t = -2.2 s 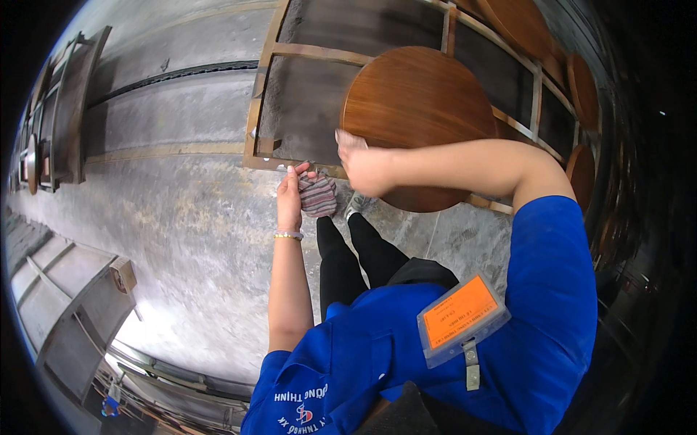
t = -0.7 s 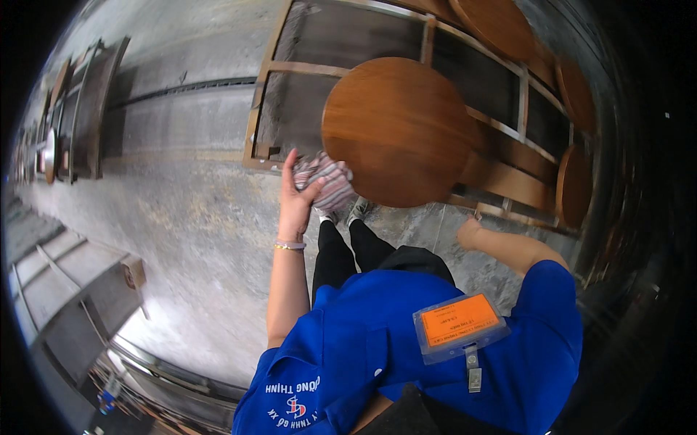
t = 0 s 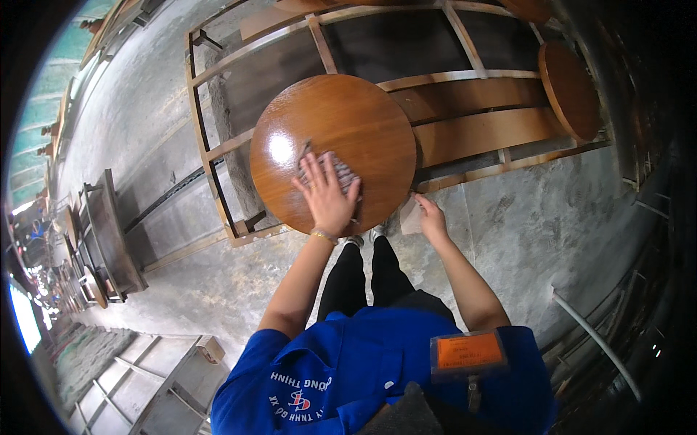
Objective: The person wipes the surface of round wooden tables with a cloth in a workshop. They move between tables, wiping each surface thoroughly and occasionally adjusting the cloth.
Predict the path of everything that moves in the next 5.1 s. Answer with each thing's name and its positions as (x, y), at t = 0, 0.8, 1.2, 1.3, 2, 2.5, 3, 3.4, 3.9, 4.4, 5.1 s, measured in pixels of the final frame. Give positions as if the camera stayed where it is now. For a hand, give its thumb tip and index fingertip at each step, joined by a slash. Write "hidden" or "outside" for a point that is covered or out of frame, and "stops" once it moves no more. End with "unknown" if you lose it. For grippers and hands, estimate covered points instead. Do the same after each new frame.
striped cloth rag: (332, 174) (364, 142) (269, 171) (269, 170) (270, 129) (261, 133) (327, 165) (397, 154) (372, 200) (264, 209) (359, 79)
beige sandpaper sheet: (412, 216) (394, 225) (397, 224) (397, 225) (398, 227) (399, 225) (401, 226) (404, 225) stops
left hand: (359, 181)/(329, 154) (379, 159)/(367, 129) (279, 166)/(259, 148) (282, 162)/(259, 145) (289, 126)/(264, 113) (274, 127)/(252, 114) (339, 177)/(319, 151) (405, 183)/(398, 149) (385, 214)/(370, 186) (262, 206)/(255, 199) (358, 85)/(353, 83)
right hand: (422, 209)/(415, 198) (402, 202)/(395, 206) (402, 197)/(398, 205) (401, 198)/(397, 206) (402, 199)/(397, 205) (403, 198)/(398, 205) (405, 197)/(399, 203) (405, 200)/(400, 199) (410, 196)/(399, 199) stops

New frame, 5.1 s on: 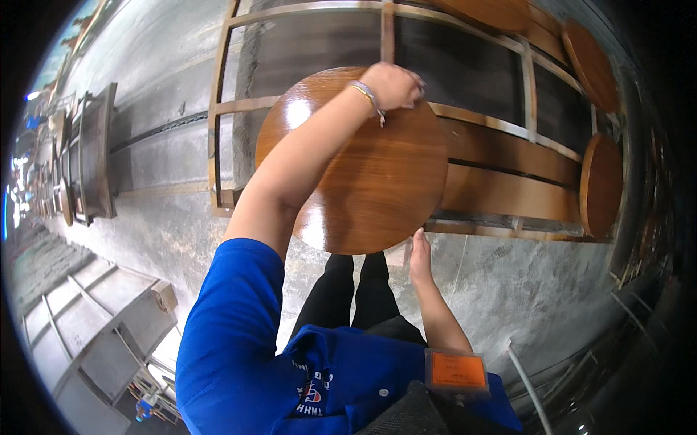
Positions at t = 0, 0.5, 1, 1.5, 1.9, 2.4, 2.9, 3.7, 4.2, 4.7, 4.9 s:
striped cloth rag: (418, 87) (433, 211) (285, 103) (308, 235) (392, 245) (449, 137) (434, 185) (378, 265) (435, 274) (526, 336) (540, 302)
beige sandpaper sheet: (405, 254) (424, 260) (422, 232) (422, 234) (434, 241) (465, 302) (446, 295) (414, 310) (511, 330) (548, 329) (559, 295)
left hand: (415, 94)/(409, 88) (428, 230)/(429, 223) (285, 100)/(283, 99) (299, 230)/(295, 224) (375, 237)/(384, 227) (431, 122)/(444, 121) (420, 200)/(416, 190) (369, 248)/(382, 250) (436, 274)/(457, 249) (542, 332)/(539, 329) (553, 297)/(549, 294)
right hand: (420, 229)/(408, 221) (445, 241)/(429, 243) (441, 209)/(426, 215) (436, 200)/(428, 206) (457, 222)/(440, 226) (487, 289)/(473, 292) (468, 286)/(457, 285) (413, 309)/(417, 307) (519, 338)/(516, 324) (559, 324)/(552, 309) (574, 289)/(565, 276)

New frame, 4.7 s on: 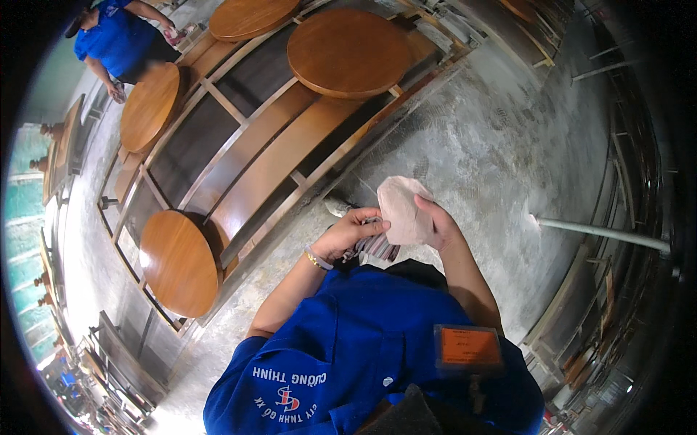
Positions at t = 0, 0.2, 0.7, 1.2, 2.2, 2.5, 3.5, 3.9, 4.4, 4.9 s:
striped cloth rag: (374, 246) (369, 201) (321, 144) (338, 127) (334, 130) (330, 129) (334, 126) stops
beige sandpaper sheet: (405, 210) (394, 167) (394, 60) (371, 83) (395, 59) (348, 77) (320, 68) (310, 57) (310, 36) (332, 30)
left hand: (388, 223)/(393, 222) (379, 180)/(381, 182) (316, 137)/(313, 133) (313, 110)/(324, 115) (314, 111)/(322, 115) (311, 112)/(320, 116) (318, 109)/(321, 112) stops
right hand: (412, 192)/(392, 190) (405, 142)/(385, 147) (381, 65)/(383, 49) (370, 100)/(352, 87) (377, 74)/(369, 61) (350, 91)/(337, 84) (323, 81)/(310, 73) (307, 74)/(298, 61) (303, 49)/(293, 37) (323, 45)/(318, 29)

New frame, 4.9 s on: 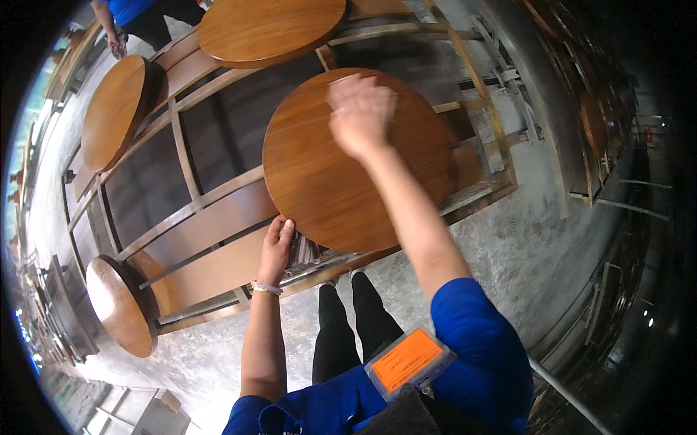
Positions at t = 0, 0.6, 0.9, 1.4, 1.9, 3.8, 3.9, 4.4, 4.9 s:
striped cloth rag: (304, 250) (299, 251) (297, 252) (283, 251) (268, 142) (309, 219) (373, 212) (430, 123) (279, 90)
beige sandpaper sheet: (362, 96) (354, 144) (397, 150) (359, 224) (469, 242) (461, 234) (464, 234) (472, 244) (466, 236)
left hand: (290, 221)/(296, 218) (282, 221)/(289, 214) (280, 221)/(285, 212) (268, 231)/(268, 222) (288, 150)/(276, 120) (344, 239)/(330, 207) (389, 237)/(383, 206) (430, 138)/(425, 128) (282, 84)/(276, 81)
right hand: (338, 116)/(341, 86) (333, 172)/(325, 146) (377, 176)/(370, 147) (352, 248)/(338, 225) (463, 246)/(467, 236) (472, 232)/(470, 224) (474, 231)/(472, 224) (481, 242)/(482, 233) (473, 229)/(469, 224)

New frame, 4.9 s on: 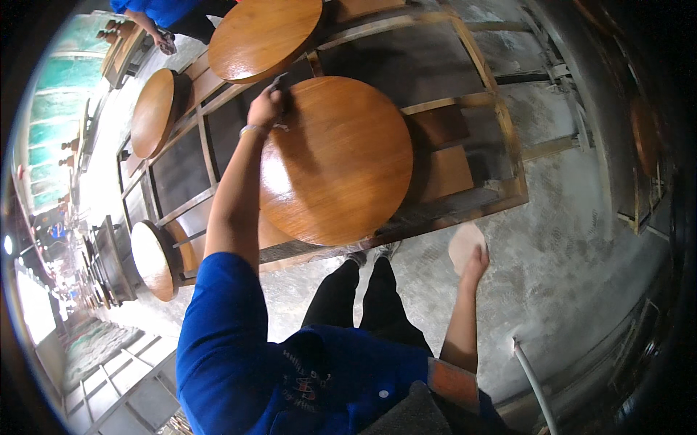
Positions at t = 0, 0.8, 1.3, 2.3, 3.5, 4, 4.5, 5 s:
striped cloth rag: (279, 96) (342, 263) (357, 251) (337, 252) (338, 257) (406, 287) (431, 241) (429, 233)
beige sandpaper sheet: (467, 247) (312, 75) (265, 170) (462, 118) (406, 254) (378, 66) (281, 189) (287, 209)
left hand: (279, 91)/(278, 88) (328, 239)/(331, 235) (337, 229)/(336, 230) (322, 226)/(322, 224) (329, 230)/(328, 233) (397, 262)/(401, 251) (400, 231)/(400, 224) (397, 226)/(397, 223)
right hand: (475, 241)/(475, 235) (304, 83)/(317, 82) (277, 196)/(287, 189) (449, 98)/(452, 100) (424, 239)/(422, 235) (374, 67)/(386, 67) (293, 204)/(296, 203) (301, 219)/(302, 220)

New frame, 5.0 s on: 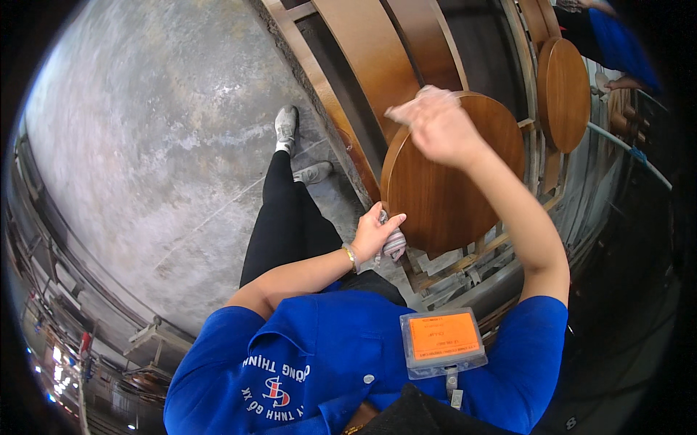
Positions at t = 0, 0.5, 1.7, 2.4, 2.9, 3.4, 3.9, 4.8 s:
striped cloth rag: (392, 240) (392, 240) (355, 137) (399, 142) (458, 188) (434, 126) (492, 190) (429, 117)
beige sandpaper sheet: (423, 102) (393, 138) (395, 234) (466, 232) (409, 184) (341, 143) (352, 156) (352, 140)
left hand: (402, 216)/(396, 211) (404, 216)/(397, 210) (400, 136)/(396, 109) (431, 120)/(427, 88) (418, 169)/(420, 149) (382, 113)/(375, 115) (388, 122)/(379, 125) (380, 96)/(380, 117)
right hand: (415, 125)/(403, 117) (395, 174)/(387, 155) (412, 239)/(410, 223) (479, 246)/(481, 236) (439, 184)/(445, 169) (403, 132)/(414, 106) (489, 183)/(504, 183) (410, 124)/(430, 114)

